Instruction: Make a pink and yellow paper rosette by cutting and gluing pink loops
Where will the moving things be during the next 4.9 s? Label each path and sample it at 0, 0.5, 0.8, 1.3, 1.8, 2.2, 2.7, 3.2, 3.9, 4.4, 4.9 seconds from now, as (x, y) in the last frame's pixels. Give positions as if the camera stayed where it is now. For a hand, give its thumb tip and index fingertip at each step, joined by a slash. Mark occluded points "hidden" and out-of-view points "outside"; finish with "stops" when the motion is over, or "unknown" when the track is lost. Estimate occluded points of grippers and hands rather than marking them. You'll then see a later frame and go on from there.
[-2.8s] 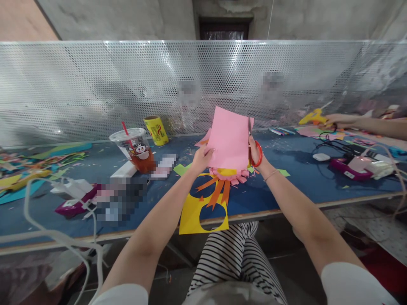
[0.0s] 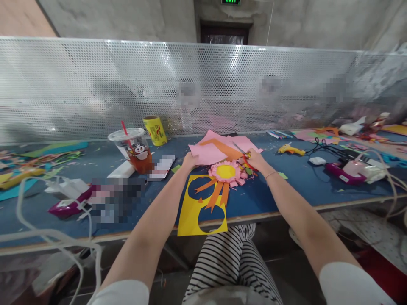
red-handled scissors: (244, 156) (241, 158) (244, 156) (243, 158) (243, 158) (247, 155) (247, 158) (254, 155) (254, 152) (252, 145) (254, 145)
pink paper strip: (261, 151) (261, 151) (261, 151) (261, 151) (261, 151) (261, 151) (261, 151) (262, 151) (257, 151) (227, 160) (229, 159)
right hand: (244, 159)/(247, 154) (243, 161)/(244, 155) (245, 159)/(248, 154) (245, 161)/(247, 154) (243, 161)/(246, 156) (248, 159)/(251, 153) (251, 161)/(252, 155) (253, 157)/(257, 153) (255, 157)/(255, 151) (245, 150)/(245, 144) (249, 145)/(246, 143)

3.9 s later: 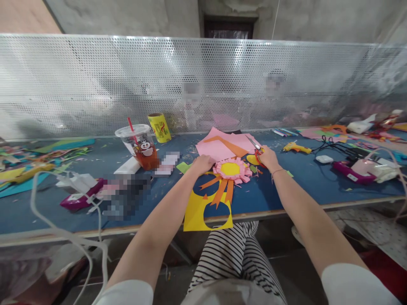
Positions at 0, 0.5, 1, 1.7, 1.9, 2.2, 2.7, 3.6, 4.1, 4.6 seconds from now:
red-handled scissors: (258, 150) (257, 142) (259, 142) (248, 147) (244, 150) (242, 153) (238, 156) (236, 155) (242, 155) (246, 158)
pink paper strip: (263, 148) (234, 156) (237, 155) (220, 150) (219, 148) (217, 134) (226, 135) (230, 141) (220, 156) (216, 158)
left hand: (213, 162)/(212, 162) (230, 163)/(229, 152) (228, 159)/(227, 162) (219, 152)/(220, 153) (218, 152)/(219, 148) (213, 147)/(213, 139) (216, 151)/(217, 140) (220, 153)/(215, 138) (220, 153)/(216, 140) (218, 151)/(214, 150)
right hand: (259, 155)/(259, 149) (250, 147)/(249, 141) (253, 142)/(251, 140) (242, 148)/(242, 147) (239, 152)/(239, 149) (238, 157)/(238, 151) (235, 162)/(234, 157) (234, 161)/(232, 156) (239, 158)/(238, 153) (249, 161)/(248, 161)

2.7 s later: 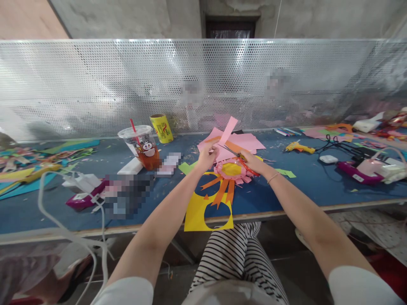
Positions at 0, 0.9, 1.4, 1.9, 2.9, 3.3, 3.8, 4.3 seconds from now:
red-handled scissors: (239, 156) (238, 155) (243, 155) (248, 158) (250, 162) stops
pink paper strip: (226, 136) (230, 142) (220, 156) (217, 158) (220, 161) (222, 160) (226, 163) (227, 162)
yellow glue gun: (300, 147) (300, 147) (300, 147) (300, 147) (300, 147) (292, 139) (279, 124) (246, 143)
left hand: (217, 151)/(219, 140) (222, 153)/(216, 138) (221, 153)/(218, 140) (219, 151)/(215, 150) (221, 152)/(218, 157) (222, 151)/(219, 157) (228, 155)/(225, 160) (226, 155)/(223, 160)
right hand: (236, 162)/(236, 157) (235, 161)/(233, 156) (240, 158)/(239, 153) (251, 161)/(250, 161) (305, 143)/(308, 146) unknown

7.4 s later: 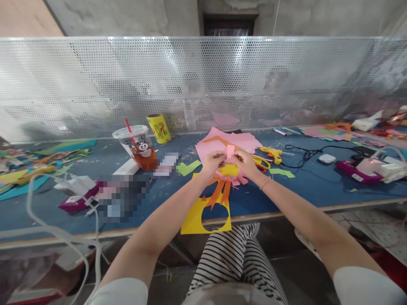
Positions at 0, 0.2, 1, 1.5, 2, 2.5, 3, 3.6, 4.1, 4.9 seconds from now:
left hand: (228, 157)/(226, 156) (228, 156)/(227, 156) (227, 156)/(227, 156) (228, 155)/(227, 156) (230, 156)/(228, 157) (230, 157)/(228, 159) (234, 158)/(233, 160) stops

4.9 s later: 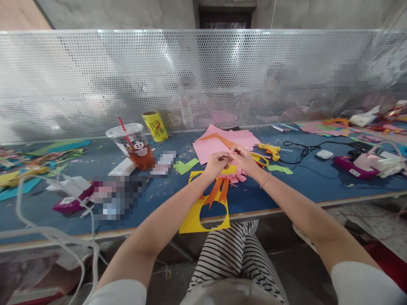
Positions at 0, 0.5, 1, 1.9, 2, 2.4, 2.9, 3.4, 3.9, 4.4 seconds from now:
pink paper strip: (230, 155) (230, 152) (226, 152) (220, 154) (220, 155) (222, 154) (223, 152) stops
yellow glue gun: (270, 150) (270, 150) (270, 150) (269, 149) (270, 149) (259, 134) (244, 140) stops
left hand: (233, 158)/(232, 159) (231, 154)/(229, 157) (228, 154)/(225, 157) (223, 154)/(218, 155) (223, 153)/(218, 155) (223, 153)/(221, 155) (223, 154)/(222, 155) (221, 153)/(221, 154) (221, 151)/(219, 154) (219, 150)/(218, 152)
right hand: (231, 155)/(233, 155) (231, 154)/(232, 153) (231, 154)/(233, 152) (272, 154)/(270, 155) (272, 153)/(269, 153) (254, 143)/(260, 139) (245, 148)/(251, 141) stops

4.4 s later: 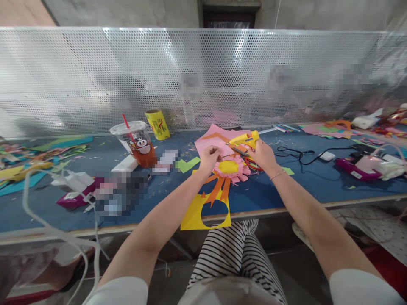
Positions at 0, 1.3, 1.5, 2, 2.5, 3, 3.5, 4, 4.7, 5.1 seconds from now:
pink paper strip: (223, 150) (234, 147) (239, 147) (241, 149) (241, 147) (243, 147) (227, 158) (228, 152) (233, 152) (233, 151)
yellow glue gun: (245, 139) (271, 152) stops
pink and yellow paper rosette: (228, 168) (228, 168) (228, 168) (230, 165) (231, 168) (219, 139) (212, 128) (222, 127) (228, 133) (226, 132)
left hand: (222, 149)/(220, 151) (225, 155)/(223, 152) (220, 160)/(215, 156) (224, 161)/(218, 158) (226, 161)/(223, 160) (214, 144)/(209, 146) (207, 137)/(204, 141) (216, 139)/(213, 141) (222, 144)/(216, 144) (222, 143)/(215, 143)
right hand: (248, 147)/(253, 141) (238, 150)/(239, 150) (241, 151)/(242, 151) (243, 152)/(243, 152) (241, 151)/(243, 150) (246, 148)/(248, 148) (225, 161)/(226, 160) (231, 152)/(229, 150) (236, 150)/(236, 150) (235, 157)/(237, 149)

